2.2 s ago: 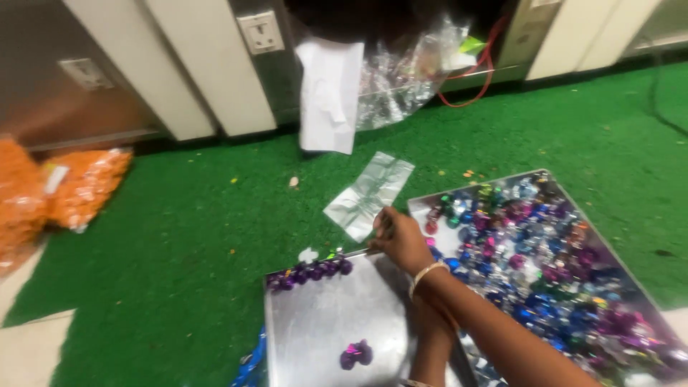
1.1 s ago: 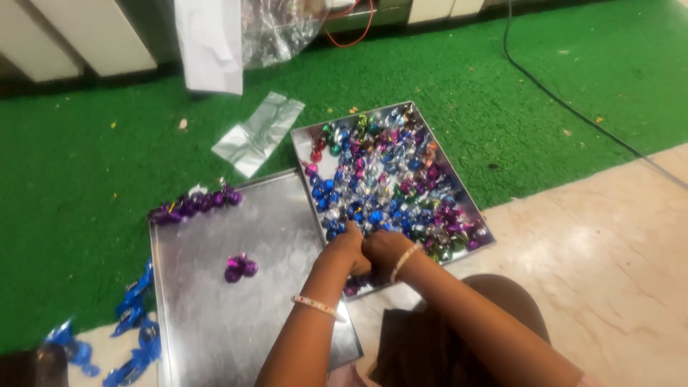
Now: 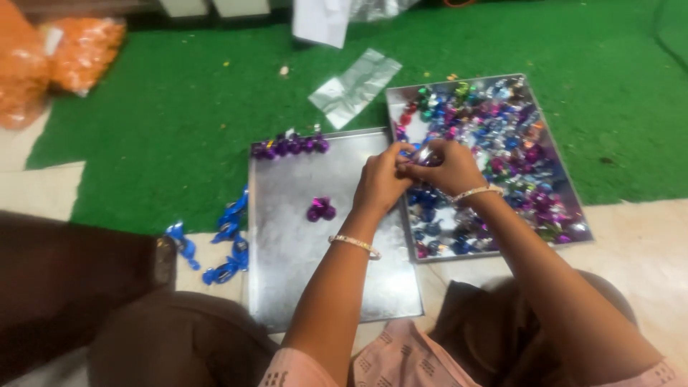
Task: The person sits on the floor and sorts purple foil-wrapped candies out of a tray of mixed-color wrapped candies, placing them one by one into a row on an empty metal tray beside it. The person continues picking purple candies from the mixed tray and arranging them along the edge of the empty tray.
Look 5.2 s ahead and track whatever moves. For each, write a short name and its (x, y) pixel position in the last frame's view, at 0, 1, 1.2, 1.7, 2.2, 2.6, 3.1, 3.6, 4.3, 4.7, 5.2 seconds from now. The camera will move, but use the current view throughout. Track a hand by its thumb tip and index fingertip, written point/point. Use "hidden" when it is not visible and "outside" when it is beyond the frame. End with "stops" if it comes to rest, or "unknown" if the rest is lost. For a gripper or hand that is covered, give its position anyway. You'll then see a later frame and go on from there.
purple foil-wrapped candy: (428, 157) (343, 154) (343, 140) (333, 135) stops
purple foil-wrapped candy: hidden (326, 168) (328, 167) (332, 165) (335, 164) (334, 159) (345, 138) (347, 132) stops
left hand: (417, 183)/(412, 151) (327, 176)/(326, 159) (333, 178)/(327, 160) (338, 175)/(328, 164) (341, 173)/(329, 162) (329, 170)/(328, 155) (323, 173)/(330, 157) (327, 187)/(330, 160) (338, 192)/(321, 162) (342, 190)/(330, 166) (456, 164)/(460, 138)
right hand: (405, 171)/(419, 160) (342, 161)/(351, 152) (340, 148)/(344, 144) (337, 145)/(341, 137) (344, 150)/(341, 138) (331, 159)/(333, 148) (343, 144)/(352, 131) (350, 143)/(360, 133) (349, 157)/(350, 150) (353, 169)/(352, 164) (484, 152)/(485, 154)

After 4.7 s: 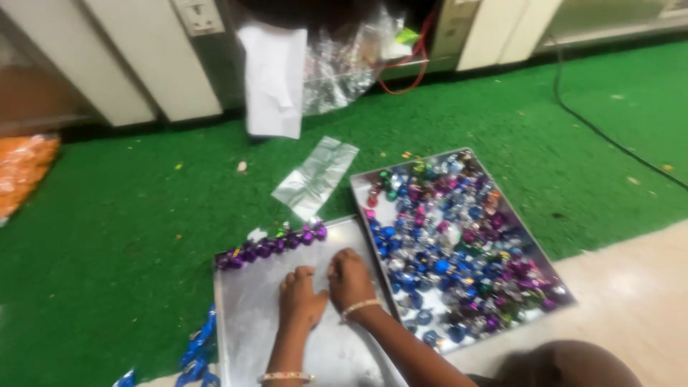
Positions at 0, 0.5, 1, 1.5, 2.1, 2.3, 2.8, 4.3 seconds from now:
magenta foil-wrapped candy: hidden hidden hidden (499, 245) (378, 263) (350, 266) (370, 250) (341, 264)
left hand: (327, 296)/(309, 272) (441, 256)/(439, 230) (492, 273)/(500, 256) (489, 255)/(494, 242) (364, 250)/(366, 240) (330, 264)/(333, 257) (337, 269)/(341, 259) (305, 292)/(313, 283)
right hand: (337, 275)/(334, 271) (462, 235)/(462, 237) (514, 273)/(517, 261) (499, 256)/(510, 237) (389, 270)/(386, 258) (357, 273)/(359, 261) (369, 263)/(374, 249) (346, 296)/(343, 276)

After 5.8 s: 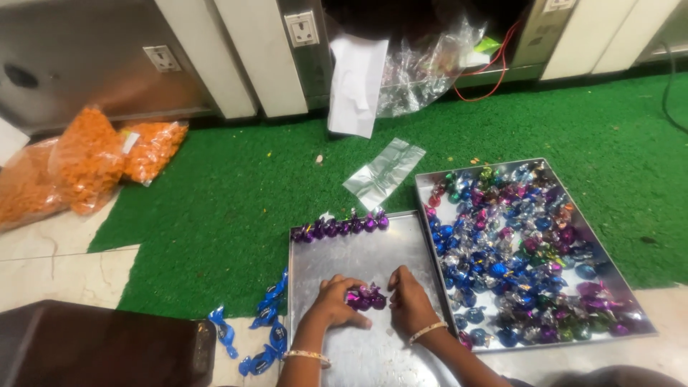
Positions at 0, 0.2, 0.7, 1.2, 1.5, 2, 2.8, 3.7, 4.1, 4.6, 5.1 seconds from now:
purple foil-wrapped candy: hidden hidden hidden hidden hidden (526, 256) (402, 298) (375, 318) (369, 294) (387, 265) (389, 263)
dark purple foil-wrapped candy: hidden hidden hidden hidden hidden hidden (429, 318) (389, 357) (397, 354) (391, 351) (387, 309)
pink foil-wrapped candy: hidden hidden hidden hidden hidden (543, 258) (416, 300) (393, 315) (391, 318) (389, 321) (386, 325)
left hand: (368, 329)/(366, 286) (381, 284)/(364, 272) (499, 261)/(495, 244) (605, 315)/(608, 293) (586, 305)/(578, 290) (525, 242)/(525, 233) (421, 310)/(412, 277) (366, 297)/(384, 295) (367, 277)/(371, 272) (373, 254)/(374, 253) (373, 262)/(371, 260)
right hand: (401, 302)/(392, 287) (410, 285)/(407, 277) (549, 262)/(550, 257) (616, 304)/(608, 299) (599, 294)/(589, 290) (550, 250)/(543, 248) (425, 281)/(410, 278) (400, 309)/(389, 298) (389, 356)/(393, 346) (390, 354)/(377, 350) (390, 311)/(390, 313)

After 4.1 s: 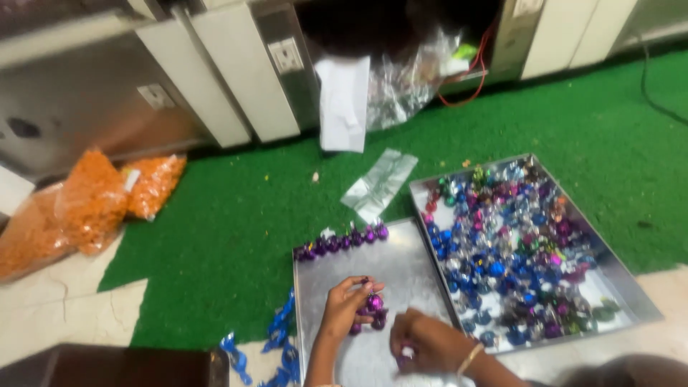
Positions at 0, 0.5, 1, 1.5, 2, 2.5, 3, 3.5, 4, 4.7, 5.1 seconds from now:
purple foil-wrapped candy: (374, 303) (390, 273) (391, 271) (391, 271) (389, 277) (387, 283) (388, 276) (384, 273) (385, 272) (389, 269) (402, 245)
dark purple foil-wrapped candy: (406, 359) (401, 357) (393, 316) (376, 250) (380, 249) (382, 250) (395, 244) (408, 239) (393, 233) stops
left hand: (371, 286)/(374, 282) (376, 264)/(376, 262) (376, 271)/(375, 270) (383, 285)/(373, 263) (387, 273)/(385, 265) (396, 289)/(389, 277) (396, 294)/(384, 274) (392, 283)/(375, 274) (390, 288)/(372, 276) (382, 282)/(378, 274) (379, 284)/(382, 271)
right hand: (398, 362)/(402, 351) (400, 360)/(387, 357) (395, 318)/(396, 320) (410, 266)/(407, 261) (385, 266)/(372, 252) (391, 248)/(386, 241) (396, 252)/(391, 252) (413, 259)/(409, 240) (392, 257)/(392, 234) (383, 271)/(392, 259) (397, 267)/(397, 254)

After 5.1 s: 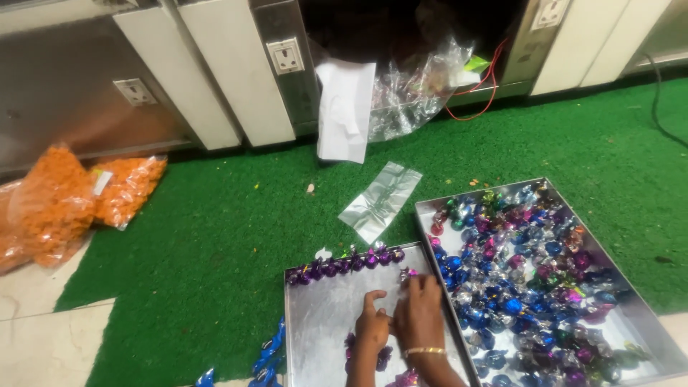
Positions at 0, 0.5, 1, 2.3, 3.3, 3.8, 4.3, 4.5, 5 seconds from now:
purple foil-wrapped candy: (411, 275) (412, 259) (411, 252) stops
left hand: (381, 313)/(384, 298) (379, 316)/(382, 301) (380, 314)/(383, 301) (428, 297)/(414, 283) (526, 324)/(520, 292) (493, 313)/(488, 304) unknown
right hand: (407, 302)/(407, 287) (406, 297)/(411, 268) (403, 293)/(412, 263) (439, 297)/(434, 286) (565, 286)/(562, 276) (493, 272)/(483, 240) (480, 293)/(479, 285) (480, 298)/(482, 287) (491, 291)/(491, 284)

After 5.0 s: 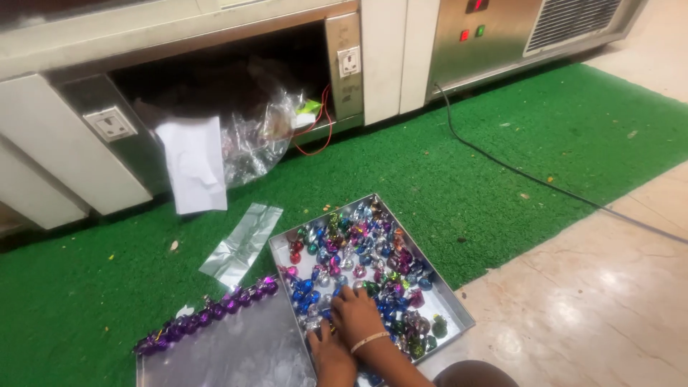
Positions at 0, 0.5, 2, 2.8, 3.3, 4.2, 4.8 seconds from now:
purple foil-wrapped candy: hidden hidden hidden (272, 322) (267, 309) (163, 377) outside
left hand: (353, 346)/(347, 327) (369, 354)/(354, 327) (392, 356)/(390, 360) (276, 331)/(268, 313) (270, 319)/(264, 301) (173, 382)/(168, 371) outside/(136, 380)
right hand: (335, 310)/(336, 303) (405, 268)/(399, 251) (396, 301)/(382, 259) (274, 353)/(271, 353) (282, 361)/(283, 362) (257, 361)/(260, 364) (256, 379)/(241, 362)

